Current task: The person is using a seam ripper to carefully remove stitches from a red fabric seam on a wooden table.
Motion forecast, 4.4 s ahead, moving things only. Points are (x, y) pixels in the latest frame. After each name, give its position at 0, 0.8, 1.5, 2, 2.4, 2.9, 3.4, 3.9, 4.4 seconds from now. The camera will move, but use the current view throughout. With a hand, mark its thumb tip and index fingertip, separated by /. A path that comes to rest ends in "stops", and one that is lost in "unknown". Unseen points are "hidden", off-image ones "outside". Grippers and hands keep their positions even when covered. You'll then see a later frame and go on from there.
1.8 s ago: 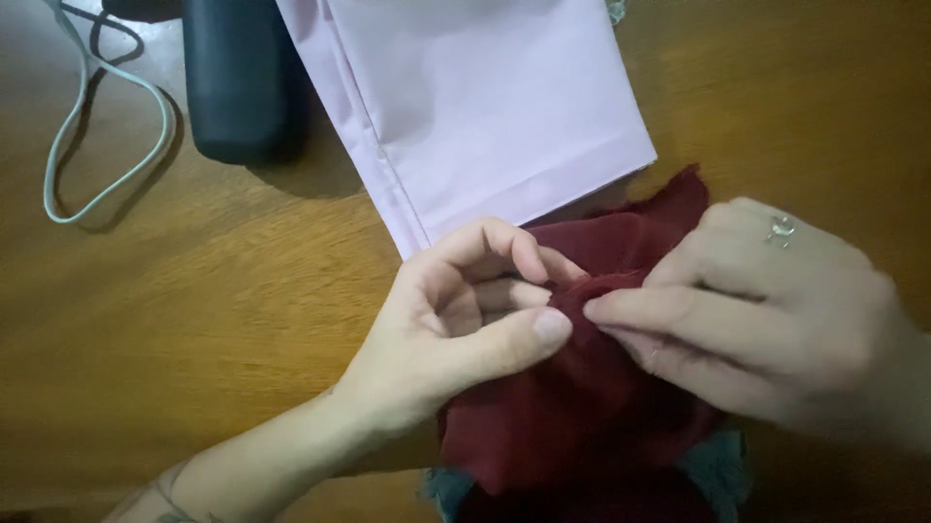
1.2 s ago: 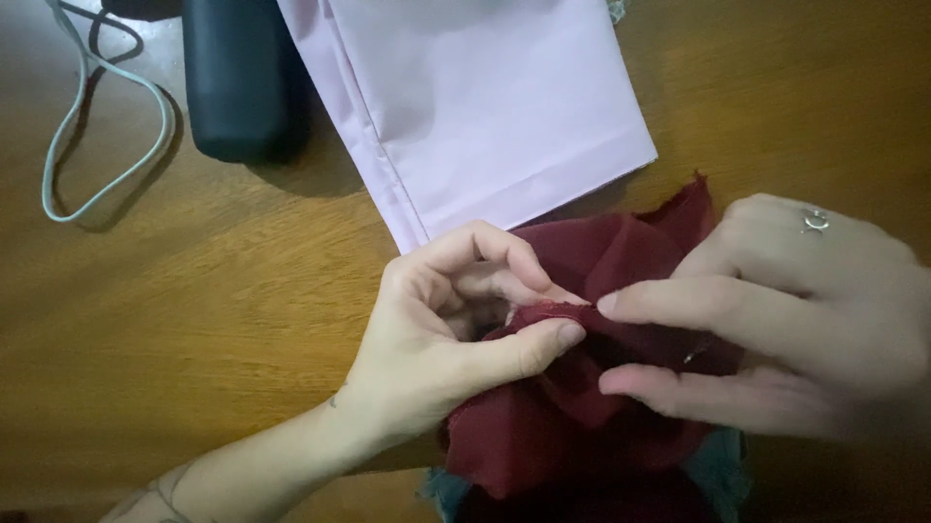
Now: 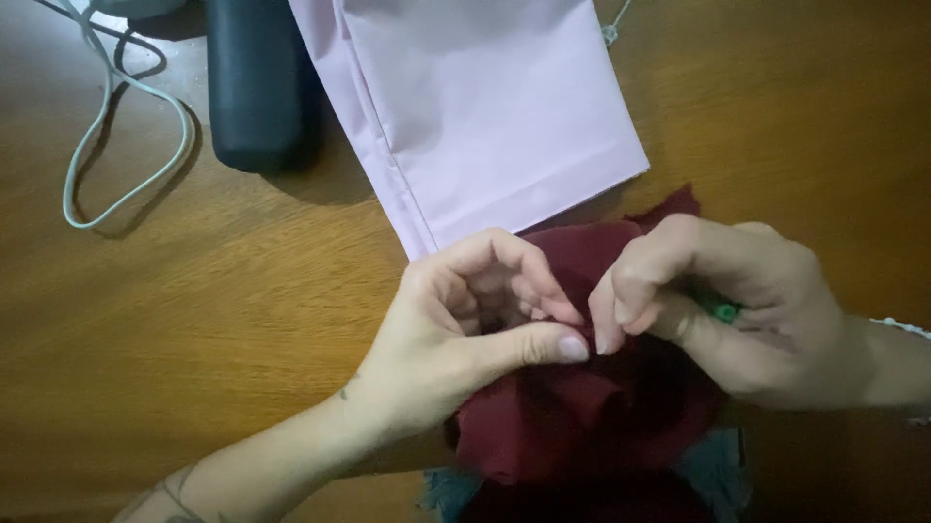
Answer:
dark red fabric: (585, 363) (609, 364) (626, 387) (616, 350) (587, 334) (581, 335) stops
green-handled seam ripper: (722, 309) outside (896, 163) (792, 411) (754, 369) (709, 262) (601, 338) (596, 339) (596, 347)
left hand: (578, 352)/(544, 299) (563, 339)/(529, 292) (579, 336)/(554, 317) (559, 361)/(576, 331) (574, 342)/(562, 360) (560, 340)/(564, 375) (561, 345)/(573, 377) (555, 350)/(575, 381) (568, 352)/(576, 384)
right hand: (622, 310)/(632, 325) outside (610, 333)/(594, 284) (709, 353)/(665, 318) (673, 386)/(631, 319) (660, 291)/(597, 281) (627, 317)/(595, 316) (620, 314)/(592, 314) (632, 317)/(592, 326)

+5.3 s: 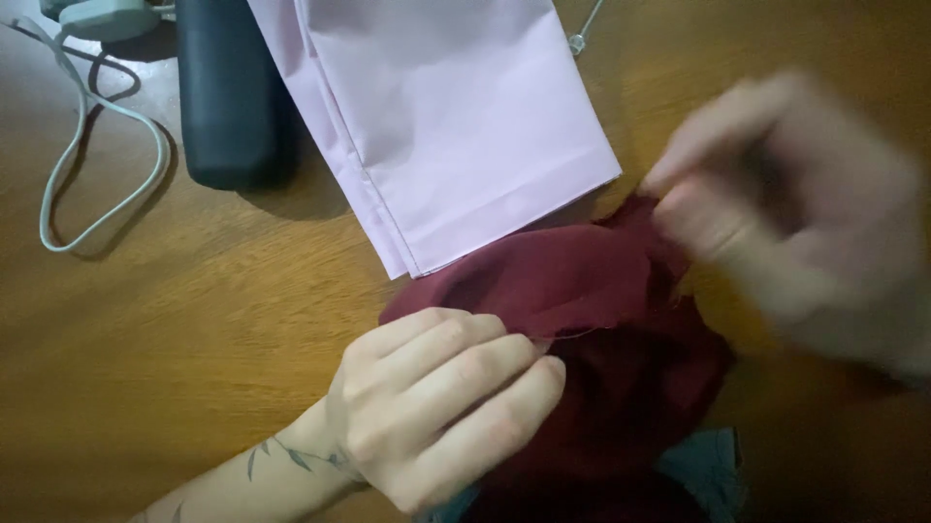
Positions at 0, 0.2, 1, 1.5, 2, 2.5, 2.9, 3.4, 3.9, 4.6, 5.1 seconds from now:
dark red fabric: (579, 346) (567, 354) (573, 351) (555, 351) (570, 344) (568, 351) (564, 340) (580, 346) (593, 352) stops
green-handled seam ripper: hidden hidden (742, 271) (731, 279) (720, 287) (709, 295) (779, 242) hidden hidden (741, 280) (719, 275)
left hand: (535, 386)/(551, 371) (535, 420)/(537, 423) (544, 340)/(527, 327) (560, 412)/(575, 399) (541, 335)/(532, 326) (555, 348)/(554, 335) (500, 278)/(486, 290) (541, 329)/(533, 314) (535, 327)/(544, 330) (566, 361)/(501, 351) (569, 380)/(561, 344)
right hand: (670, 190)/(662, 184) (577, 323)/(550, 279) (631, 268)/(638, 281) (580, 359)/(558, 358) (612, 303)/(595, 294) (624, 298)/(630, 312) (668, 223)/(675, 249) unknown

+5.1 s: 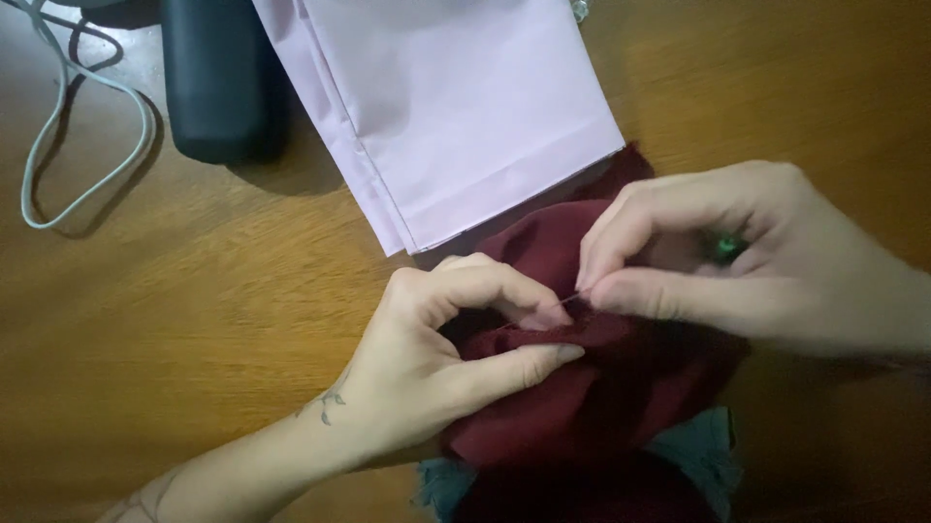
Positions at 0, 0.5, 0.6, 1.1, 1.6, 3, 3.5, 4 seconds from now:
dark red fabric: (594, 334) (593, 333) (594, 332) (580, 344) (576, 343) (598, 342) (590, 338) (586, 355)
green-handled seam ripper: (726, 248) (743, 187) (737, 196) hidden hidden hidden hidden hidden
left hand: (570, 359)/(562, 322) (538, 331)/(576, 303) (541, 333)/(578, 304) (567, 337)/(576, 314) (562, 345)/(572, 328) (570, 324)/(581, 309) (566, 324)/(571, 307) (563, 329)/(565, 314)
right hand: (599, 306)/(592, 307) (639, 187)/(638, 227) (638, 194)/(634, 232) (604, 301)/(594, 301) (579, 329)/(674, 324) unknown

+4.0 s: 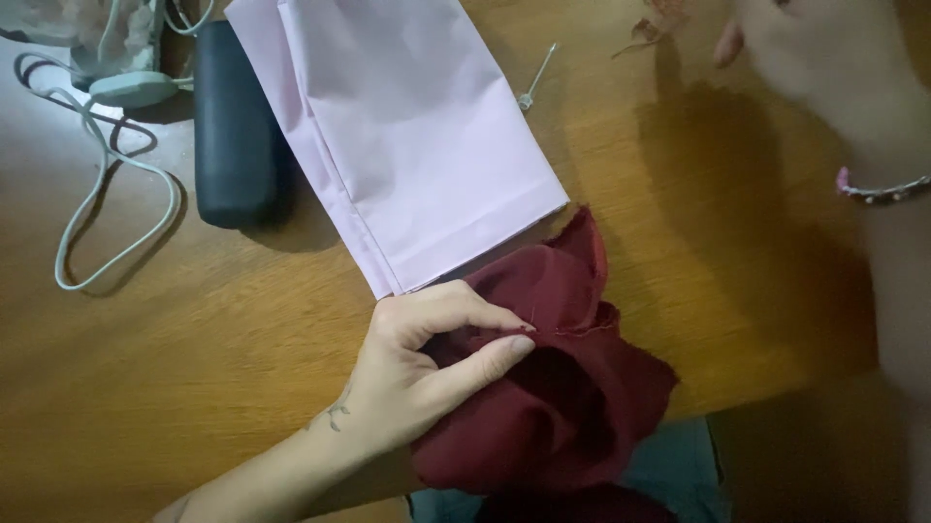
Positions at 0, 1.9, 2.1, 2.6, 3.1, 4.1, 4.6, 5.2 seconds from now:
dark red fabric: (545, 366) (547, 376) (539, 376) (533, 350) (537, 358) (522, 348) (527, 356) (527, 362)
green-handled seam ripper: hidden hidden hidden hidden (631, 283) (549, 338) (559, 346) (564, 346)
left hand: (526, 346)/(527, 334) (526, 340)/(523, 329) (523, 343)/(523, 328) (515, 343)/(513, 336) (524, 360)/(537, 328) (509, 337)/(518, 319) (517, 344)/(527, 326) (517, 344)/(523, 331)

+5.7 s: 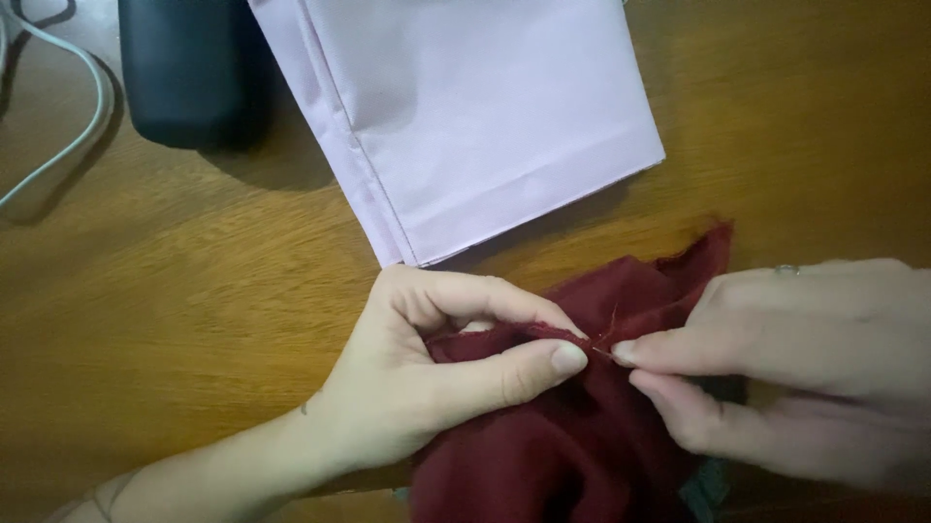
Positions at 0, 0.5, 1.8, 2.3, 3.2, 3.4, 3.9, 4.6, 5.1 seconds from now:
green-handled seam ripper: (614, 357) (613, 354) (650, 290) (604, 351) (603, 348) (607, 341) (620, 348) (607, 345) (604, 333)
right hand: (657, 386)/(620, 351) (645, 382)/(607, 345) (675, 294)/(661, 274) (634, 354)/(602, 327) (627, 359)/(601, 331) (650, 350)/(611, 326) (652, 346)/(617, 325) (635, 354)/(598, 327) (638, 347)/(599, 318)

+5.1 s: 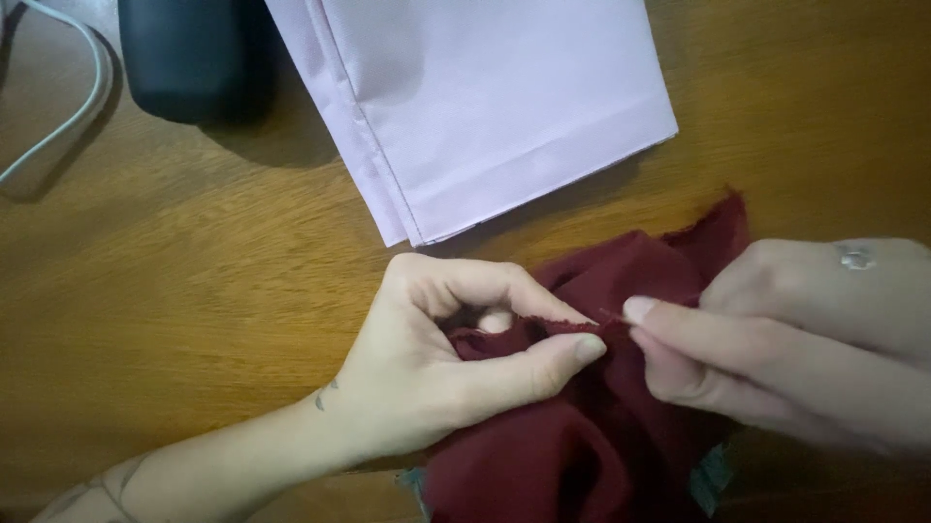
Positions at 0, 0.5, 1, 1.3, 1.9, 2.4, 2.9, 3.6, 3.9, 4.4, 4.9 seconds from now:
green-handled seam ripper: (620, 318) (621, 333) (622, 346) (619, 344) (617, 341) (621, 331) (628, 345) (611, 329) (614, 337) (619, 349) (609, 341)
right hand: (655, 333)/(616, 302) (701, 300)/(667, 257) (676, 361)/(634, 313) (652, 347)/(624, 328) (647, 359)/(615, 329) (643, 357)/(669, 331) (672, 355)/(643, 322) (673, 337)/(647, 289) (707, 304)/(753, 249) (684, 344)/(646, 300) (642, 367)/(609, 329)

